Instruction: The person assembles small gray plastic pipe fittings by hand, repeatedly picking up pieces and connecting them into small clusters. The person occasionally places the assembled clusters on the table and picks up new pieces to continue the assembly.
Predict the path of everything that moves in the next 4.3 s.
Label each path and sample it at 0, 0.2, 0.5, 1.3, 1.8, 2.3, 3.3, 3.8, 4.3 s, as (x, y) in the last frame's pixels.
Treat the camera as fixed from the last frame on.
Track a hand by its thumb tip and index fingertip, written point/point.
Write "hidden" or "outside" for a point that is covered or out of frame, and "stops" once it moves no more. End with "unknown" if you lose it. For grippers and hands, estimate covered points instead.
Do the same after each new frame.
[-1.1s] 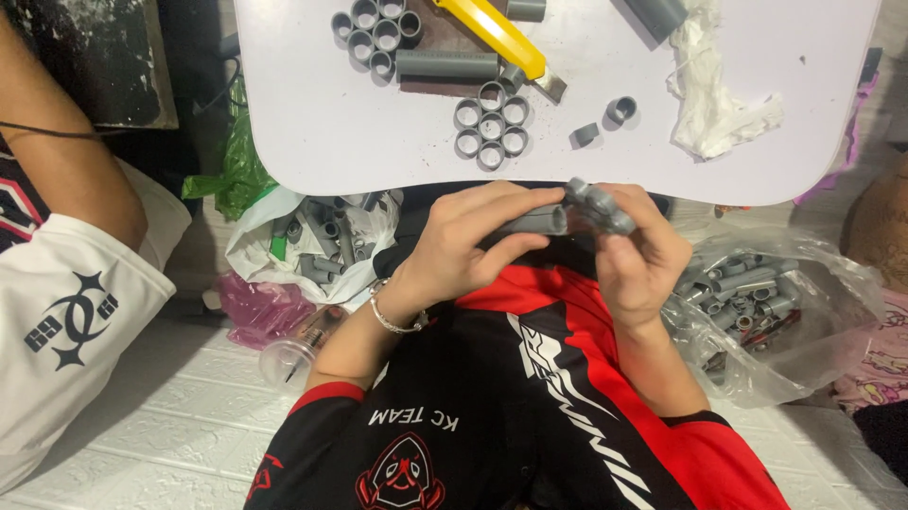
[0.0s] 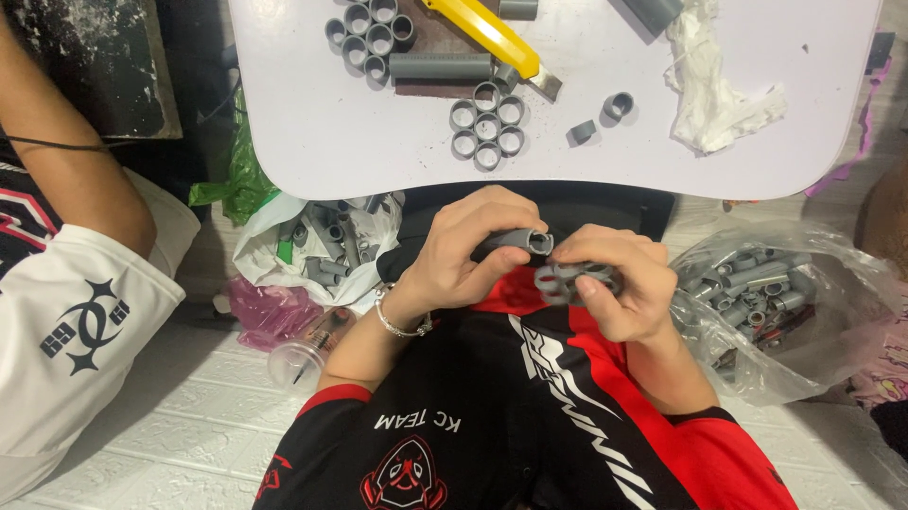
short gray plastic pipe: (516, 242) (521, 245) (523, 245) (523, 248) (517, 247) (524, 258) (534, 268) (541, 262) (542, 255)
left hand: (529, 251)/(547, 226) (534, 255)/(547, 226) (536, 255)/(546, 223) (542, 257)/(543, 222) (534, 262)/(538, 231) (537, 277)/(540, 248) (537, 284)/(544, 255) (542, 276)/(549, 243) (537, 264)/(547, 235)
right hand: (577, 274)/(554, 252) (578, 261)/(554, 259) (572, 261)/(558, 228) (546, 251)/(553, 240) (545, 252)/(546, 238) (546, 261)/(549, 242) (544, 275)/(554, 259) (547, 270)/(554, 247) (556, 264)/(550, 242)

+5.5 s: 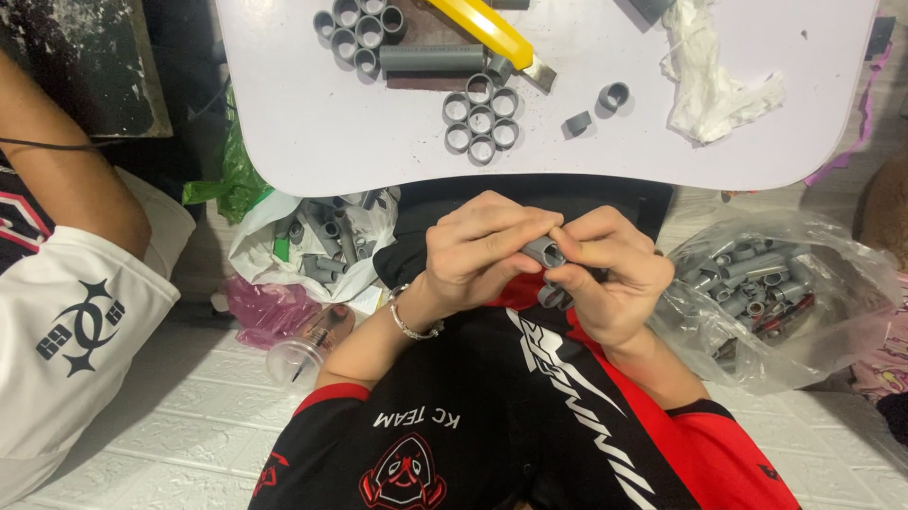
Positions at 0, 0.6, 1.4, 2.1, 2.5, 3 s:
short gray plastic pipe: (541, 251) (537, 246) (538, 243) (528, 253) (524, 259) (524, 267)
left hand: (541, 263)/(553, 226) (537, 255)/(550, 225) (537, 253)/(551, 221) (528, 258)/(550, 237) (521, 261)/(552, 253) (511, 267)/(552, 257)
right hand: (544, 264)/(555, 237) (547, 255)/(555, 243) (548, 249)/(548, 249) (550, 253)/(555, 250) (542, 257)/(544, 256) (535, 262)/(535, 257)

